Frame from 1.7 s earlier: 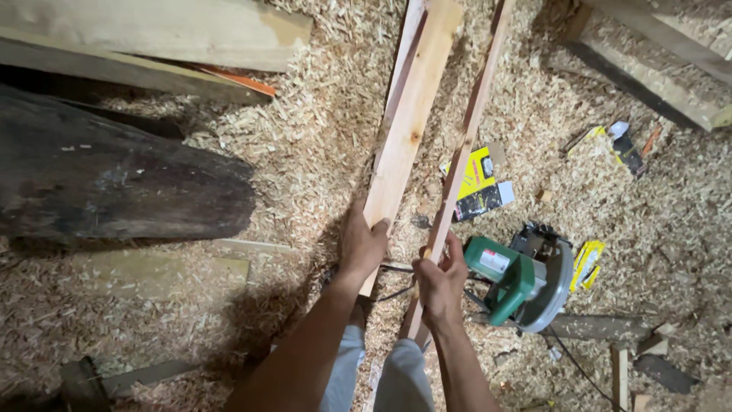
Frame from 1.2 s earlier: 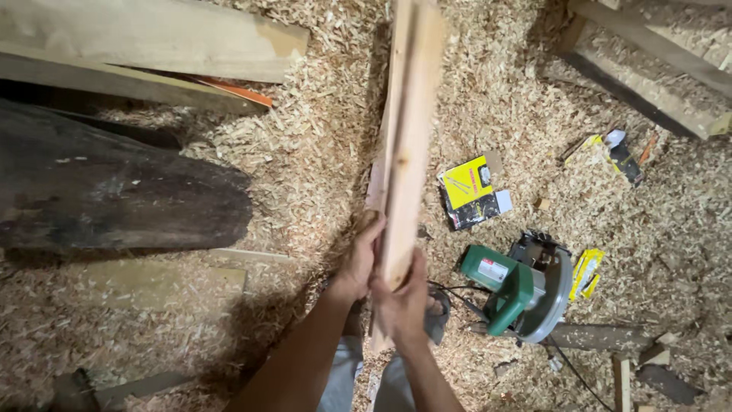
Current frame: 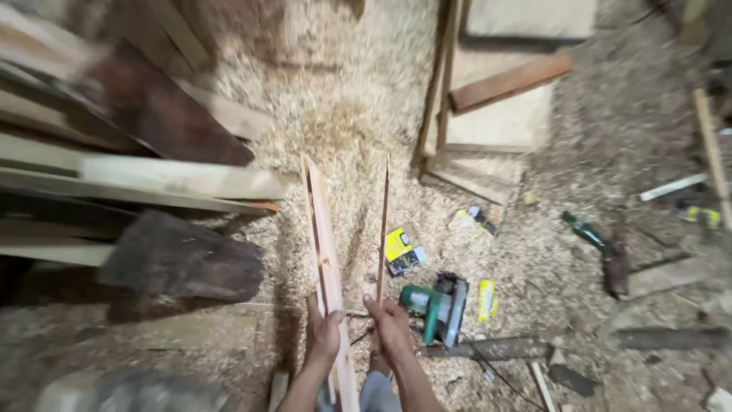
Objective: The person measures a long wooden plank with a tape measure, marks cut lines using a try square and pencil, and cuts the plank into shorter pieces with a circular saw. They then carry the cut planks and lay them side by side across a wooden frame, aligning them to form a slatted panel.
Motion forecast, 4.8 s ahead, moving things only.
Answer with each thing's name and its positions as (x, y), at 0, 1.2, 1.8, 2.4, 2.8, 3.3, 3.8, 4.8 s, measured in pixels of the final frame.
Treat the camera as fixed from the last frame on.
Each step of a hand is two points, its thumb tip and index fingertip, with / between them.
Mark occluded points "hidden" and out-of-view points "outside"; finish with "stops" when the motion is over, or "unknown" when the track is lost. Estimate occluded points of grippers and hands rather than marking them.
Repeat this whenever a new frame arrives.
pink wooden plank: (383, 246) outside outside outside outside outside outside outside
knotted tan wooden plank: (329, 269) outside outside outside outside outside outside outside
yellowish wooden plank: (313, 252) outside outside outside outside outside outside outside
left hand: (340, 313)/(325, 289) outside outside outside outside outside outside outside
right hand: (366, 298)/(369, 305) outside outside outside outside outside outside outside

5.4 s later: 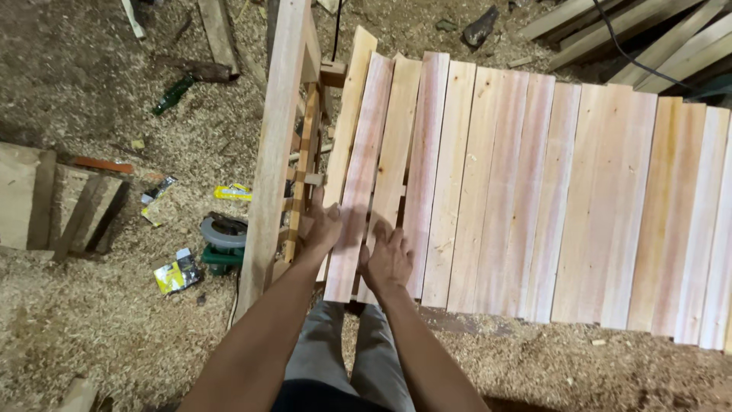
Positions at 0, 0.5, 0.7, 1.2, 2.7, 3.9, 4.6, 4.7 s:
yellowish wooden plank: (343, 149) (340, 156) (345, 164) (344, 162) (340, 167) stops
left hand: (339, 204)/(320, 180) (331, 208)/(309, 184) (348, 215)/(320, 183) (352, 234)/(318, 193) (523, 257)/(517, 206) (373, 188)/(313, 154) (385, 188)/(331, 160) (388, 185)/(331, 156)
right hand: (364, 251)/(377, 228) (349, 267)/(369, 224) (354, 260)/(374, 222) (339, 318)/(343, 264) (536, 279)/(548, 258) (386, 245)/(401, 182) stops

